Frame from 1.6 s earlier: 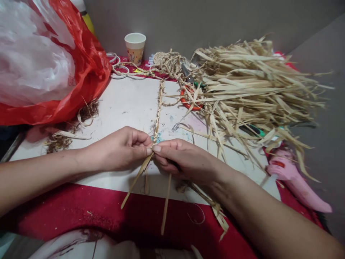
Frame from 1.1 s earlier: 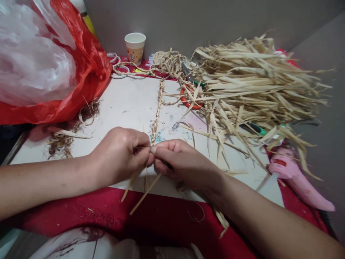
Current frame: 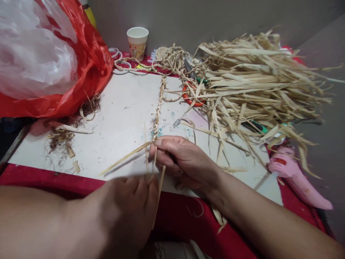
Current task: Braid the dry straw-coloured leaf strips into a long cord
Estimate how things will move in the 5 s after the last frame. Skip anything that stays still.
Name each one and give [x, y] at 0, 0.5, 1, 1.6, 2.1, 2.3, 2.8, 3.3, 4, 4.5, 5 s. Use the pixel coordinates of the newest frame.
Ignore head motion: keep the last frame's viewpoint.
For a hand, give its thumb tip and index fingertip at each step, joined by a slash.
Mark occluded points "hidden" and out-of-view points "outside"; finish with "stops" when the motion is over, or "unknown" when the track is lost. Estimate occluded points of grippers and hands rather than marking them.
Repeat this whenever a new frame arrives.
right hand: [153, 143]/[151, 155] [155, 143]/[155, 155] [155, 146]/[157, 158] [156, 150]/[169, 161] [152, 155]/[152, 171] [153, 154]/[154, 170] [150, 167]/[164, 183] [149, 142]/[160, 158] [155, 152]/[163, 164] [149, 147]/[167, 165] [149, 150]/[165, 164]

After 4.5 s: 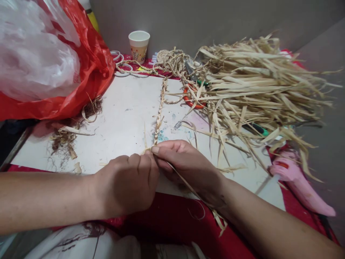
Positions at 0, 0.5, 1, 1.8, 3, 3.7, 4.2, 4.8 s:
left hand: [145, 168]/[150, 158] [138, 173]/[139, 177] [158, 157]/[153, 163] [158, 150]/[150, 163] [161, 157]/[155, 163] [159, 158]/[152, 164] [162, 153]/[155, 162] [164, 156]/[157, 164]
right hand: [151, 150]/[168, 167] [151, 152]/[167, 166] [155, 157]/[169, 165] [158, 156]/[171, 165] unknown

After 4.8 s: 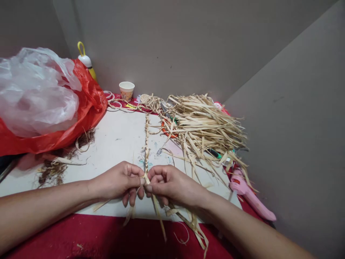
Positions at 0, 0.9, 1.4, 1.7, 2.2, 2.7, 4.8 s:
braided straw cord: [147, 149] [147, 147] [143, 150] [136, 144] [131, 133] [130, 131] hidden
left hand: [152, 182]/[147, 190] [150, 181]/[146, 190] [146, 181]/[144, 189] [141, 173]/[140, 180] [139, 161]/[133, 169] [127, 144]/[126, 155] unknown
right hand: [145, 189]/[149, 185] [151, 187]/[158, 196] [157, 121]/[159, 126] [146, 119]/[148, 121] [148, 107]/[152, 110] [150, 113]/[159, 118] [66, 110]/[64, 55]

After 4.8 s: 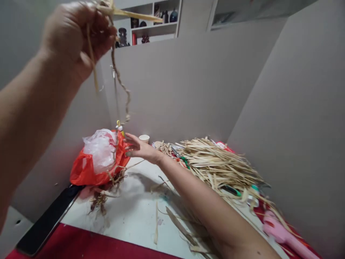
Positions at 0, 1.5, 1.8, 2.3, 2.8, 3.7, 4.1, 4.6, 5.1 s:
braided straw cord: [116, 72] hidden [141, 141] [155, 158] [167, 157] [166, 168] [167, 171] stops
right hand: [126, 156]/[124, 134] [212, 147]/[211, 148] [183, 141]/[182, 141] [157, 153]/[155, 149] [169, 145]/[173, 149] [169, 153]/[165, 153] [170, 159]/[170, 159] [171, 152]/[173, 152] [170, 155]/[171, 156]

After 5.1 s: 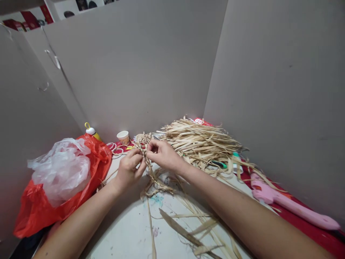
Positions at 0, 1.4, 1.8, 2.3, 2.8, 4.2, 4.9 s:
braided straw cord: [150, 173] [160, 174] [162, 172] [186, 150] [192, 158] [153, 168] [153, 169]
left hand: [144, 160]/[144, 167] [137, 155]/[134, 159] [142, 162]/[139, 165] [133, 154]/[133, 157] [135, 155]/[134, 158] [152, 166]/[153, 170] [154, 171]/[157, 176]
right hand: [149, 153]/[149, 154] [186, 127]/[187, 123] [178, 126]/[179, 121] [212, 112]/[217, 108] [214, 121]/[217, 116] [151, 162]/[152, 166] [155, 166]/[156, 171]

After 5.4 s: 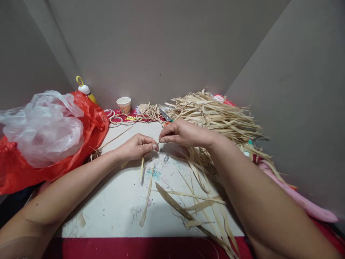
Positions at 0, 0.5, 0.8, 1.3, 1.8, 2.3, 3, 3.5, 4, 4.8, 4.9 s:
braided straw cord: [158, 145] [157, 130] [153, 130] [149, 127] [148, 130] [150, 137] [158, 139] [156, 139] [155, 142] [151, 130] [150, 130]
left hand: [159, 145]/[159, 152] [154, 136]/[156, 141] [148, 135]/[150, 137] [144, 130]/[147, 135] [150, 125]/[148, 131] [151, 127]/[147, 130] [151, 134]/[149, 134] [150, 132]/[148, 128] [155, 134]/[150, 134] [150, 126]/[148, 126] [148, 124]/[146, 123]
right hand: [161, 141]/[162, 145] [164, 128]/[158, 126] [161, 126]/[162, 128] [153, 128]/[151, 127] [149, 131]/[148, 120] [150, 138]/[146, 134] [159, 146]/[153, 147] [159, 137]/[159, 142] [156, 139]/[158, 141] [153, 133]/[152, 129] [151, 136]/[151, 135]

